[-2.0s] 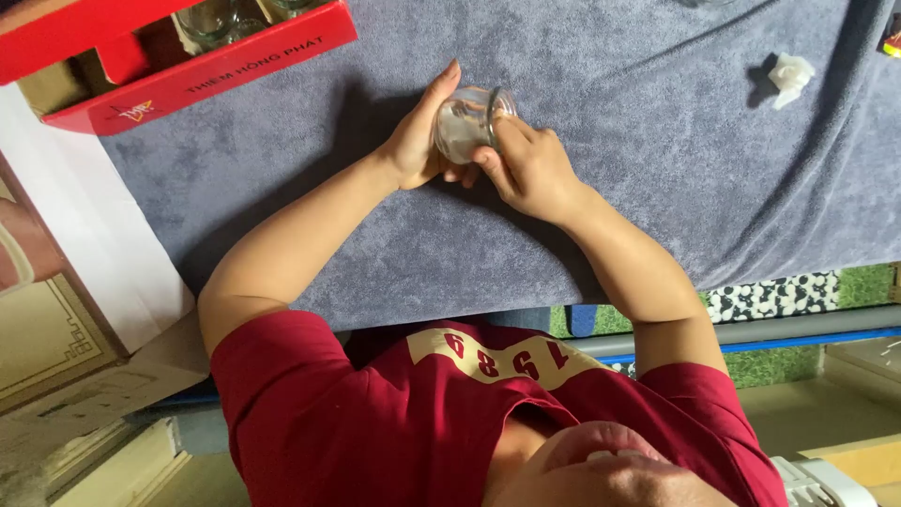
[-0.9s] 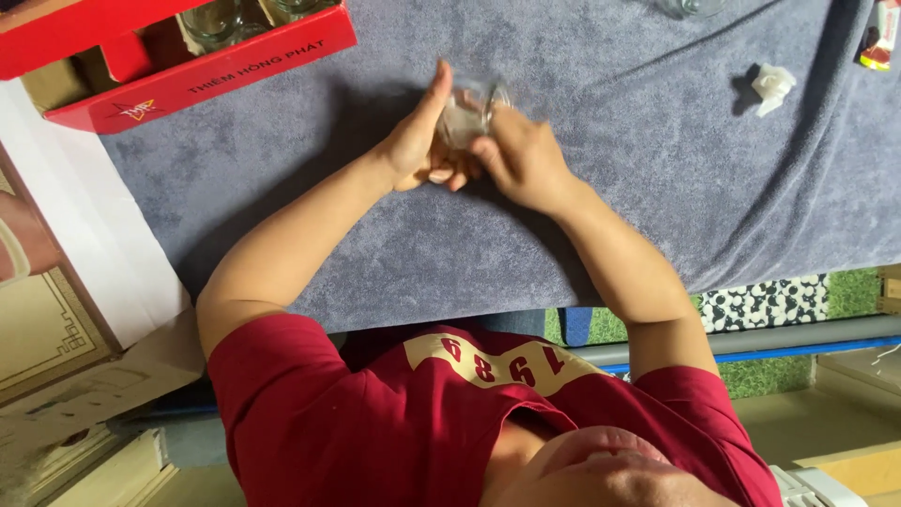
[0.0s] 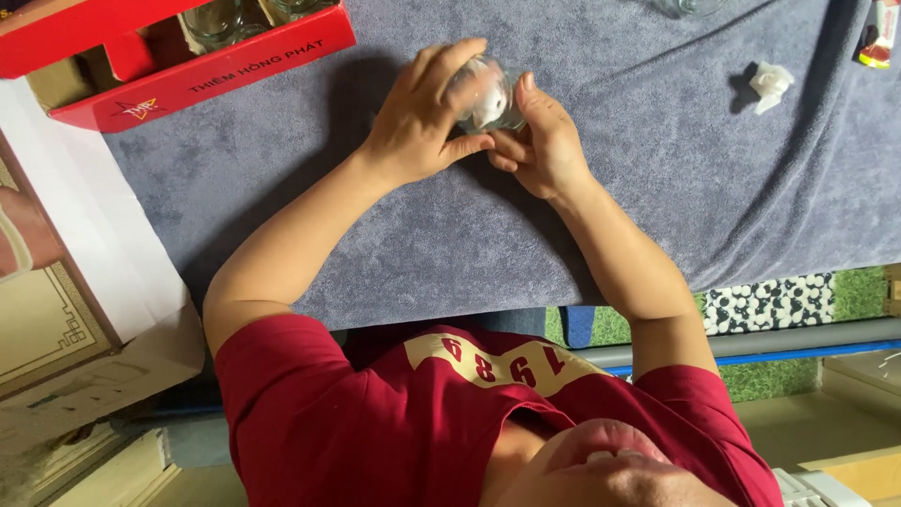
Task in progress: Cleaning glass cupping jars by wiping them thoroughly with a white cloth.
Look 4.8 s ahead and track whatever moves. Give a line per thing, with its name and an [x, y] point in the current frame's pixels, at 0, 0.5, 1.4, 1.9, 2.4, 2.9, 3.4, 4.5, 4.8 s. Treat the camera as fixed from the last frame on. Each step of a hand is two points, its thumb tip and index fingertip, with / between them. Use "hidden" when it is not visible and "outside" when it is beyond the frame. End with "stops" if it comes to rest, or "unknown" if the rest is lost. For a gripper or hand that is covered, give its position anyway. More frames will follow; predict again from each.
clear glass cupping jar: [483, 94] [474, 115] [480, 120] [481, 103] [482, 108] [473, 110] [488, 103] [474, 106] [468, 107]
white wiping cloth: [487, 104] [474, 123] [476, 122] [478, 103] [478, 115] [465, 120] [484, 97] [475, 104] [459, 116]
left hand: [492, 145]/[491, 70] [458, 97]/[493, 111] [498, 158]/[480, 82] [446, 89]/[485, 91] [487, 150]/[487, 81] [451, 74]/[489, 128] [497, 127]/[511, 103] [478, 100]/[474, 78] [454, 66]/[475, 104]
right hand: [525, 79]/[484, 108] [497, 128]/[483, 133] [510, 103]/[488, 137] [507, 113]/[501, 127] [512, 96]/[490, 127] [486, 135]/[461, 102] [524, 79]/[500, 119] [497, 109]/[480, 117] [462, 150]/[455, 99]

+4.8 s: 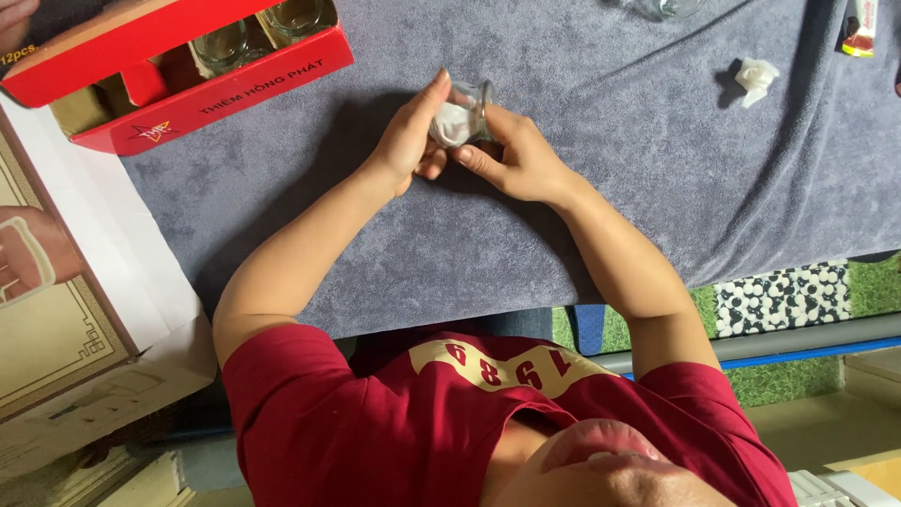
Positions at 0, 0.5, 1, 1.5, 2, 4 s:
white wiping cloth: [452, 123] [465, 96] [455, 112] [460, 99] [469, 110] hidden
left hand: [445, 76]/[467, 111] [481, 125]/[470, 56] [424, 72]/[476, 142] [460, 105]/[462, 78] [483, 145]/[468, 78] [444, 124]/[462, 151]
right hand: [457, 154]/[448, 108] [504, 106]/[479, 117] [479, 139]/[460, 138] [484, 122]/[467, 140] [498, 103]/[474, 112] [471, 150]/[482, 142]

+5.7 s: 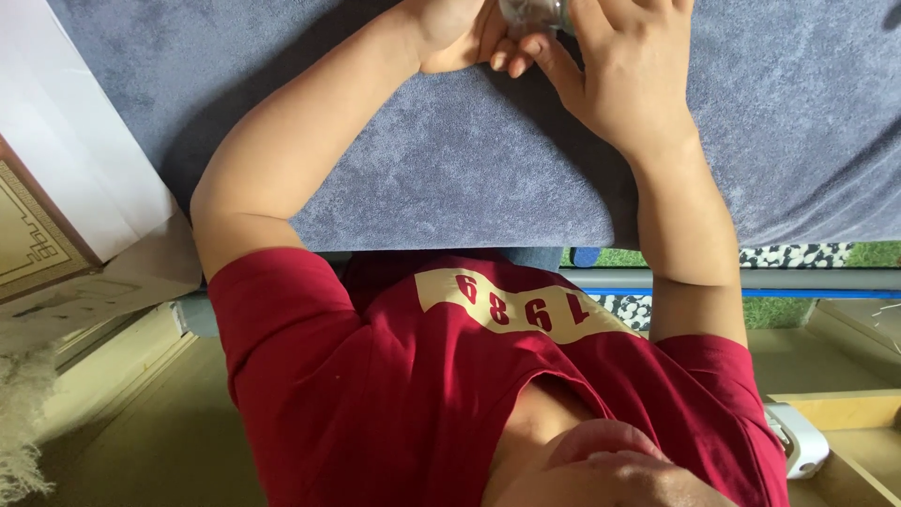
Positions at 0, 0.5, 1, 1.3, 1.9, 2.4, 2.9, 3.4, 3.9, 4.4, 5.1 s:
clear glass cupping jar: [534, 13] [543, 12] [551, 14] [548, 13] [550, 12] [552, 11] outside outside outside outside outside
white wiping cloth: hidden [538, 10] [546, 13] [544, 12] [546, 10] [547, 10] outside outside outside outside outside
left hand: outside/[556, 24] outside/[560, 42] outside/[561, 49] outside/[561, 47] outside/[565, 44] outside/[564, 45] [570, 15]/outside outside/[559, 21] outside/[559, 17] outside/[567, 14] outside

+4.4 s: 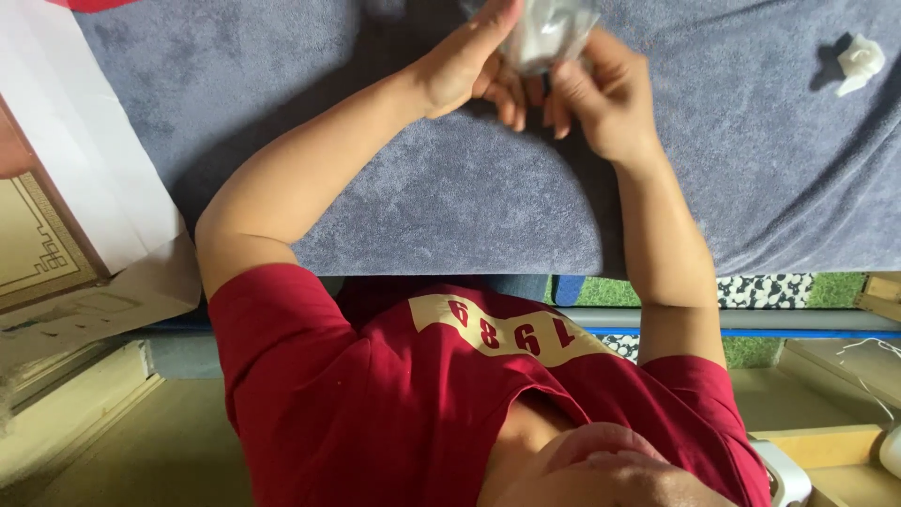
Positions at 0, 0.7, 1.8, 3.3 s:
left hand: [516, 12]/[545, 70] [526, 1]/[549, 27] [542, 68]/[551, 24] [550, 67]/[531, 7]
right hand: [556, 67]/[546, 68] [566, 57]/[552, 62] [531, 79]/[539, 82] [580, 47]/[571, 35]

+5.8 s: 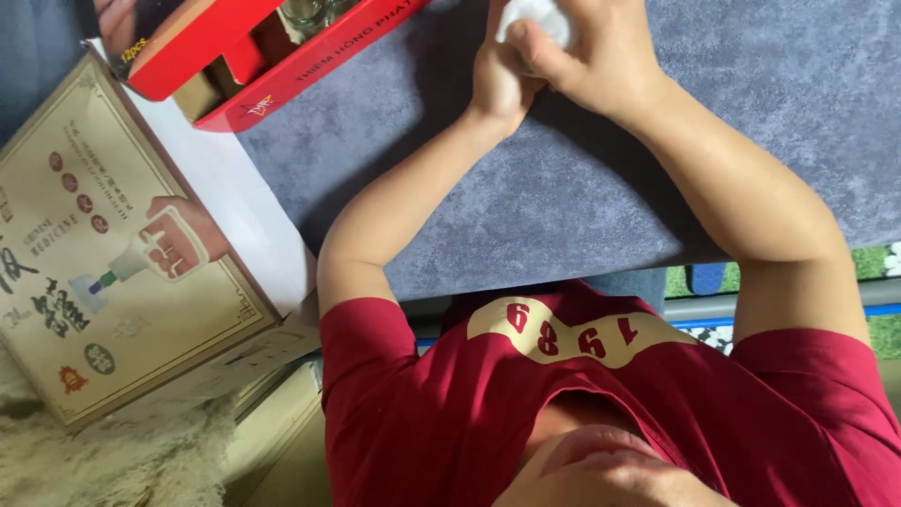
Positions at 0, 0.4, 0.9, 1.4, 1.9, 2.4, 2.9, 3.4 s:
clear glass cupping jar: [534, 38] [575, 68] [551, 43] [554, 62] [536, 45] [537, 41] [538, 36] [539, 32]
white wiping cloth: hidden [562, 10] [561, 18] [561, 28] [527, 36] [535, 33] [545, 30] [554, 28]
left hand: outside/[542, 14] [593, 96]/[576, 7] [551, 23]/[559, 3] outside/[553, 64] outside/[556, 43] outside/[553, 35] outside/[535, 39] outside/[542, 46]

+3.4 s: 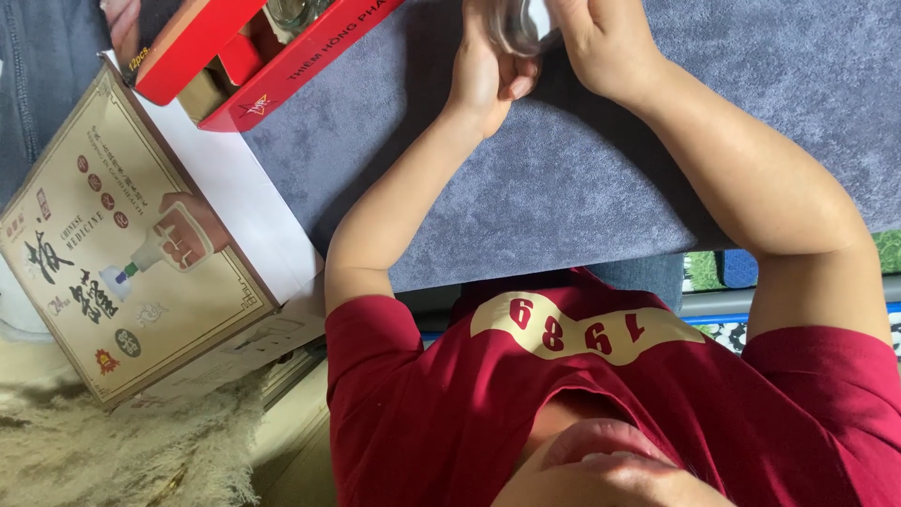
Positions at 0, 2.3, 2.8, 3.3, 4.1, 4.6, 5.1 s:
clear glass cupping jar: [524, 23] [542, 22] [533, 28] [532, 21] [544, 30] hidden hidden
white wiping cloth: [539, 17] hidden [551, 43] [549, 28] [563, 36] [570, 26] [577, 16]
left hand: outside/[528, 36] outside/[556, 32] outside/[516, 63] outside/[518, 69] [546, 26]/outside outside/[521, 57] [522, 18]/outside

